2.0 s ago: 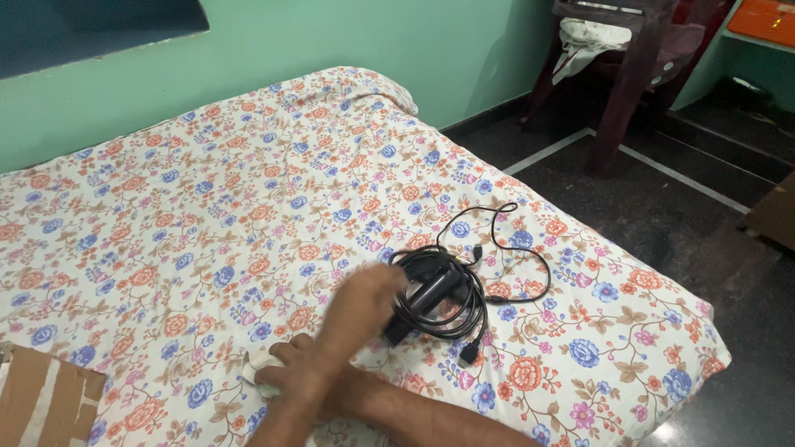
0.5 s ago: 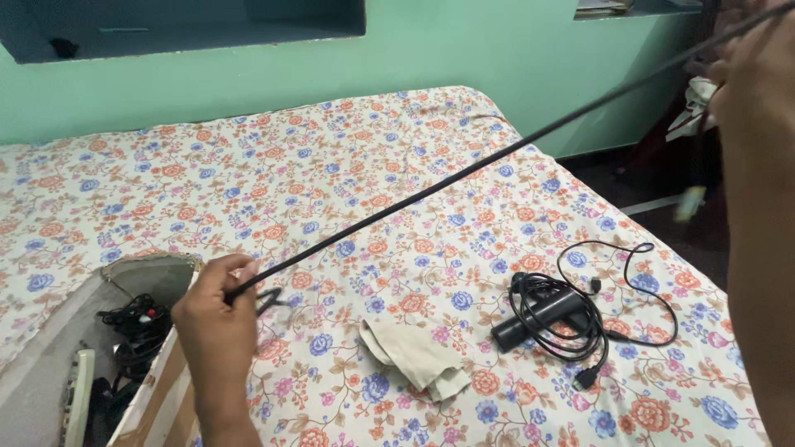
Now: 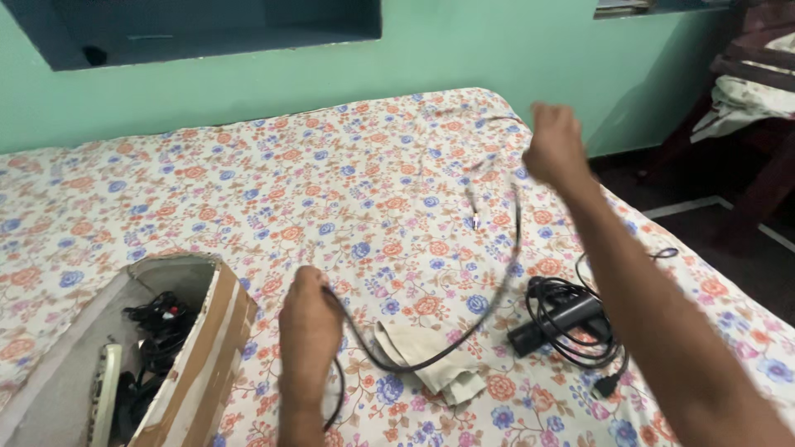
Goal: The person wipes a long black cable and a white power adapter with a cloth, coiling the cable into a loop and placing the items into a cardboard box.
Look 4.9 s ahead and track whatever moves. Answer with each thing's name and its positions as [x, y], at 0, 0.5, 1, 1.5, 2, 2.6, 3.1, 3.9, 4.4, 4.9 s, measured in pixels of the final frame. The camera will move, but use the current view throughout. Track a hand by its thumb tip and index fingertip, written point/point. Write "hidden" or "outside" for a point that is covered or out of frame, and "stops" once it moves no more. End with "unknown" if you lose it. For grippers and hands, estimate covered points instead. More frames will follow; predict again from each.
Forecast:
long black coaxial cable: [457, 345] [463, 188] [438, 186] [431, 250] [438, 236] [464, 292] [472, 283] [449, 274] [510, 204] [477, 236]
off-white wiping cloth: [429, 361] [429, 361] [429, 361] [409, 337] [475, 260] [408, 308] [395, 285] [390, 285] [462, 257] [406, 298]
left hand: [326, 283]/[322, 280] [298, 280]/[296, 272] [287, 283]/[282, 297] [329, 277]/[330, 262] [360, 276]/[355, 264] [384, 266]/[378, 271] [382, 267]/[373, 296] [372, 262]/[375, 274] [293, 257]/[316, 277] [282, 254]/[308, 275]
right hand: [547, 146]/[537, 104] [569, 162]/[556, 174] [526, 148]/[554, 118] [415, 361]/[392, 325] [485, 233]/[464, 237] [410, 288]/[392, 243] [391, 298]/[387, 260] [391, 301]/[382, 253] [471, 236]/[470, 217] [405, 271]/[389, 265]

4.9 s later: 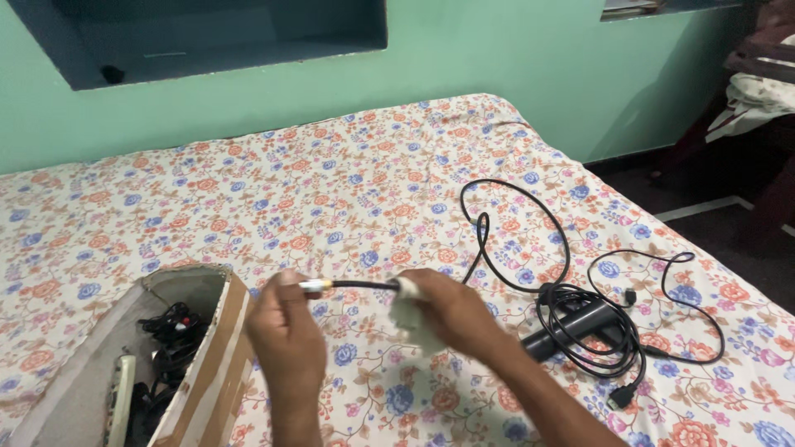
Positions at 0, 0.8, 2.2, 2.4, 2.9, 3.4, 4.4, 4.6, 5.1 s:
long black coaxial cable: [483, 248] [506, 237] [496, 267] [426, 251] [418, 250] [393, 270] [345, 246] [391, 184] [451, 263]
off-white wiping cloth: [414, 313] [421, 298] [373, 311] [455, 265] [508, 228] [434, 277] [561, 247] [602, 200] [396, 328]
left hand: [290, 271]/[316, 291] [236, 277]/[241, 286] [337, 303]/[335, 298] [224, 309]/[219, 305] [300, 300]/[297, 295] [217, 317]/[221, 313] [188, 308]/[204, 309] [295, 288]/[311, 294] [383, 308]/[380, 307]
right hand: [412, 285]/[396, 279] [418, 293]/[414, 278] [363, 314]/[365, 287] [445, 258]/[443, 245] [549, 188]/[511, 183] [426, 269]/[422, 257] [578, 225]/[569, 215] [621, 185]/[624, 163] [392, 327]/[386, 297]

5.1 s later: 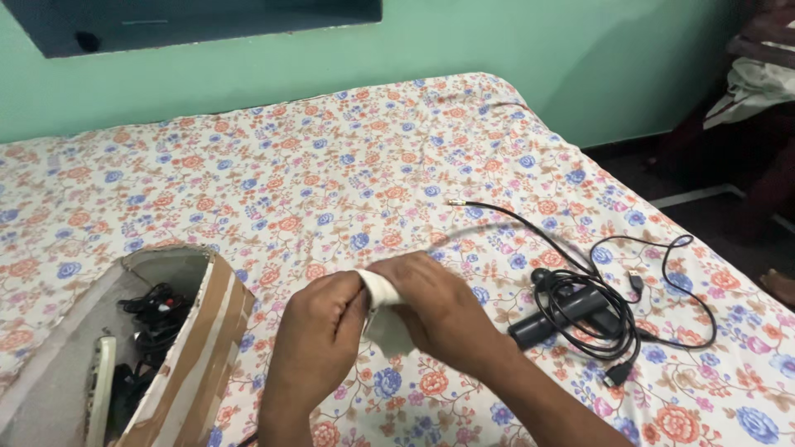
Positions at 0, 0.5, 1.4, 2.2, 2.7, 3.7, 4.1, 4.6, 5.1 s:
long black coaxial cable: [441, 243] [353, 242] [339, 241] [456, 259] [331, 257] [272, 299] [285, 243] [279, 301] [282, 311]
off-white wiping cloth: [383, 308] [523, 204] [496, 221] [391, 284] [496, 234] [389, 271] [456, 239] [138, 319] [145, 340]
left hand: [369, 288]/[367, 286] [290, 285]/[298, 287] [270, 271]/[281, 287] [378, 290]/[371, 274] [301, 274]/[299, 276] [356, 276]/[357, 272] [281, 254]/[284, 253] [356, 264]/[358, 270] [365, 261]/[365, 267]
right hand: [379, 308]/[373, 277] [547, 182]/[519, 168] [510, 210]/[498, 182] [393, 278]/[392, 265] [493, 219]/[490, 205] [408, 273]/[390, 233] [424, 255]/[421, 234] [101, 356]/[111, 325] [111, 376]/[117, 347]

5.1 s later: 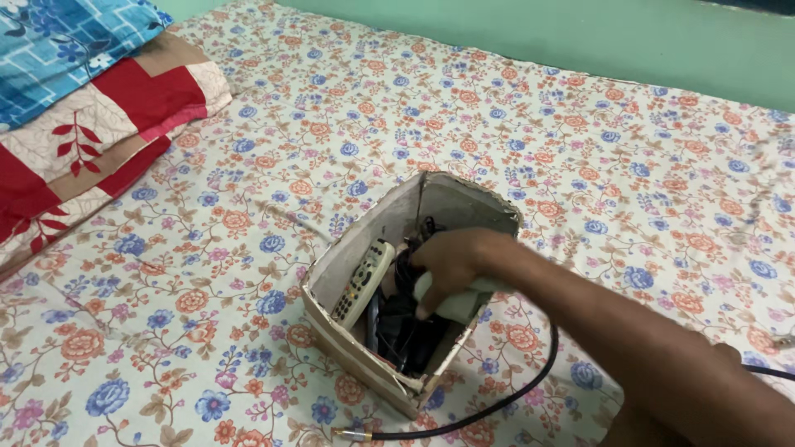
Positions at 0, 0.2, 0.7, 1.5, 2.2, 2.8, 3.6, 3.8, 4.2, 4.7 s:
long black coaxial cable: [554, 338] [557, 315] [591, 336] [654, 367] [779, 320] [735, 357] outside [791, 395] [747, 405] outside
off-white wiping cloth: [452, 297] [491, 245] [759, 390] [794, 420] outside outside outside outside outside outside
left hand: [733, 374]/[719, 377] [732, 375]/[716, 377] [765, 396]/[740, 383] [781, 400]/outside [699, 342]/[679, 327] outside/[777, 376] outside [787, 405]/[776, 381] outside [773, 392]/[750, 391]
right hand: [421, 316]/[418, 281] [441, 237]/[449, 207] [745, 374]/[717, 324] outside outside outside outside outside outside outside

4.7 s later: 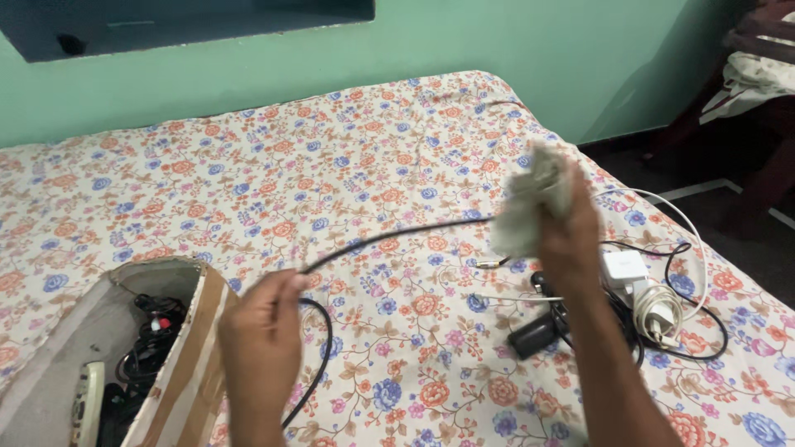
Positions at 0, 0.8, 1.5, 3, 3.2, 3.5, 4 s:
long black coaxial cable: [317, 264] [283, 264] [322, 283] [363, 268] [334, 313] [280, 309] [311, 307]
off-white wiping cloth: [530, 202] [552, 196] [429, 257] [412, 268] [482, 231] [383, 282] [428, 253]
left hand: [297, 282]/[303, 287] [268, 281]/[277, 282] [304, 292]/[311, 288] [357, 280]/[360, 278] [330, 276]/[332, 276] [368, 281]/[370, 280] [268, 292]/[250, 267]
right hand: [535, 194]/[537, 171] [568, 175]/[556, 161] [422, 251]/[423, 241] [398, 261]/[391, 243] [479, 223]/[474, 196] [380, 294]/[375, 258] [435, 257]/[420, 241]

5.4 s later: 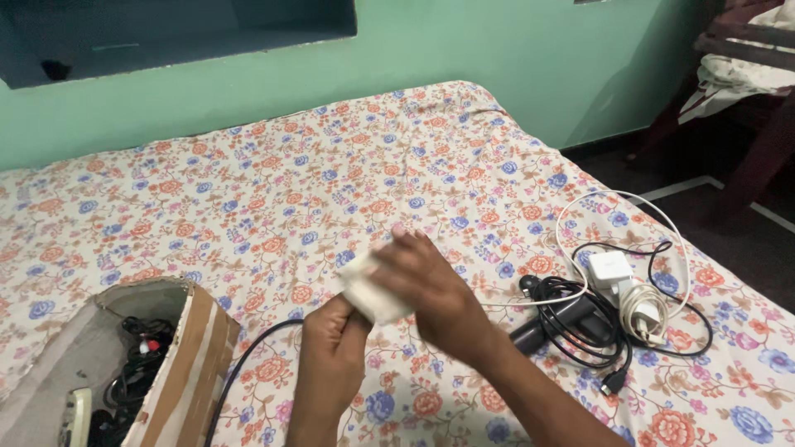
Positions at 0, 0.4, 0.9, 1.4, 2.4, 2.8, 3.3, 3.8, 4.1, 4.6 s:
long black coaxial cable: [271, 330] [291, 322] [307, 323] [264, 337] [337, 350] [440, 256] [477, 255] [480, 260] [453, 320] [450, 322]
off-white wiping cloth: [374, 289] [412, 276] [520, 207] [468, 235] [431, 297] [507, 74] [381, 290] [367, 296] [462, 256] [421, 259]
left hand: [367, 298]/[374, 274] [392, 312]/[395, 295] [392, 299]/[401, 300] [320, 284]/[329, 261] [230, 264]/[243, 247] [173, 282]/[190, 282] [339, 311]/[345, 307] [323, 334]/[332, 312] [254, 316]/[266, 312] [292, 307]/[294, 298]
right hand: [398, 283]/[370, 272] [407, 270]/[397, 252] [530, 188]/[517, 178] [460, 227]/[452, 206] [413, 293]/[401, 277] [517, 52]/[558, 30] [382, 338]/[368, 277] [382, 326]/[376, 257] [448, 259]/[442, 238] [406, 255]/[407, 238]

